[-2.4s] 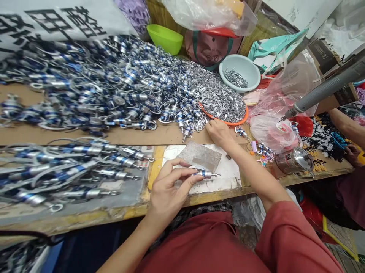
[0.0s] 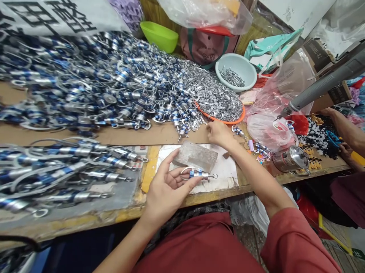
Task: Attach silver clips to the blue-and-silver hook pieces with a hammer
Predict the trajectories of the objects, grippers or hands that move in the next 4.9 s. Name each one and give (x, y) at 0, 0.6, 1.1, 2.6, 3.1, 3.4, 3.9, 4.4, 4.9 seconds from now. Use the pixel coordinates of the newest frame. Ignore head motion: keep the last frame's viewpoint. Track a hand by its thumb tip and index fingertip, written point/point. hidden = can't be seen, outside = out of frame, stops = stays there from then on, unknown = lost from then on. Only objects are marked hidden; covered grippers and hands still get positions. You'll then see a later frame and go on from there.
wooden-handled hammer: (227, 155) (227, 155) (227, 155) (231, 171) (245, 160) (250, 172) stops
blue-and-silver hook piece: hidden hidden hidden hidden hidden (181, 126) (175, 124) (190, 162) (189, 169)
right hand: (211, 133)/(206, 130) (197, 169)/(194, 170) (194, 170)/(189, 169) (232, 174)/(224, 159) (237, 156)/(235, 149) (209, 132)/(201, 126) (210, 128)/(202, 124) (214, 130)/(207, 128) (194, 167)/(190, 171)

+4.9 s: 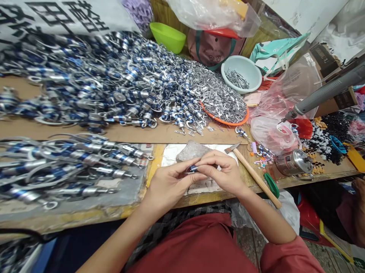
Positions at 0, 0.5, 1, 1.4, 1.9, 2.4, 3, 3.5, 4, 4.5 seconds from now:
wooden-handled hammer: (254, 174) (254, 174) (254, 174) (254, 174) (254, 174) (254, 174) (254, 174) (254, 174) (254, 174) (249, 166)
blue-and-silver hook piece: (193, 168) (196, 172) (201, 172) stops
left hand: (204, 173)/(201, 158) (203, 177)/(199, 171) (199, 173)/(198, 173) (204, 175)/(197, 162) (205, 175)/(190, 155) (203, 174)/(183, 156) (203, 174)/(185, 156) stops
right hand: (198, 166)/(195, 170) (203, 177)/(198, 174) (211, 181)/(199, 183) (206, 176)/(203, 175) unknown

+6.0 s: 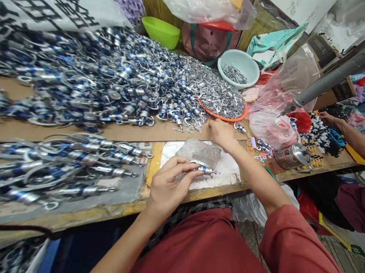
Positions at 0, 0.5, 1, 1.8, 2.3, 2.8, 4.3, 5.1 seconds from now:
wooden-handled hammer: hidden (254, 170) (254, 170) (254, 170) (254, 170) (254, 170) (236, 168) (247, 170)
blue-and-silver hook piece: (202, 169) (196, 164) (199, 168) (199, 165) (201, 170) (200, 168) (201, 169) (203, 169)
left hand: (198, 169)/(200, 167) (199, 169)/(201, 157) (200, 170)/(202, 166) (204, 173)/(195, 154) (203, 171)/(187, 150) (202, 170)/(185, 149) (204, 169)/(186, 147) (199, 170)/(201, 168)
right hand: (214, 131)/(210, 127) (200, 170)/(197, 173) (204, 172)/(200, 169) (206, 174)/(201, 169) (223, 127)/(218, 127) (210, 162)/(202, 165) (237, 176)/(221, 162) (212, 127)/(208, 127)

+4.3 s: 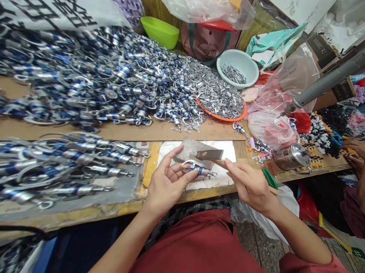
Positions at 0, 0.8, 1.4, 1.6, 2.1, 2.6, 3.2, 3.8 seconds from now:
wooden-handled hammer: (233, 168) (244, 170) (253, 172) stops
left hand: (200, 169)/(183, 147) (196, 170)/(197, 168) (198, 171)/(195, 156) (195, 170)/(198, 162) (197, 172)/(198, 173) (199, 177)/(193, 157) (200, 177)/(196, 166) (199, 172)/(187, 150)
right hand: (234, 177)/(217, 163) (211, 126)/(207, 127) (200, 165)/(195, 169) (199, 168)/(193, 174) (214, 178)/(202, 180) (202, 172)/(200, 169) (207, 131)/(201, 128) (206, 160)/(203, 163)

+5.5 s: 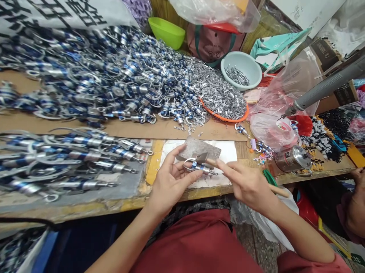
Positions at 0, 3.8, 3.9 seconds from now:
wooden-handled hammer: (233, 171) (232, 145) (232, 145)
bunch of blue-and-silver hook pieces: (67, 163) outside outside
left hand: (204, 170)/(186, 146) (17, 170)/outside (32, 170)/outside
right hand: (236, 174)/(218, 158) (51, 153)/(35, 143) (34, 164)/(17, 155)

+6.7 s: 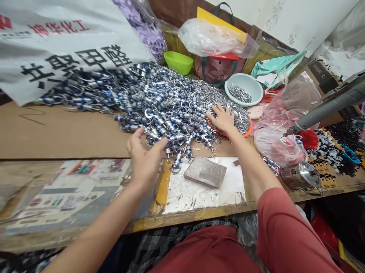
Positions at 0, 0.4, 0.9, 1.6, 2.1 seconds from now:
blue-and-silver hook piece: (177, 162) (176, 162) (177, 161) (173, 173) (204, 184)
left hand: (165, 141)/(145, 128) (178, 166)/(175, 157) (180, 165)/(177, 158) (169, 178)/(169, 181) (204, 188)/(208, 178)
right hand: (207, 114)/(211, 107) (218, 119)/(220, 119) (214, 124)/(213, 121) (222, 134)/(216, 140) (214, 182)/(210, 186)

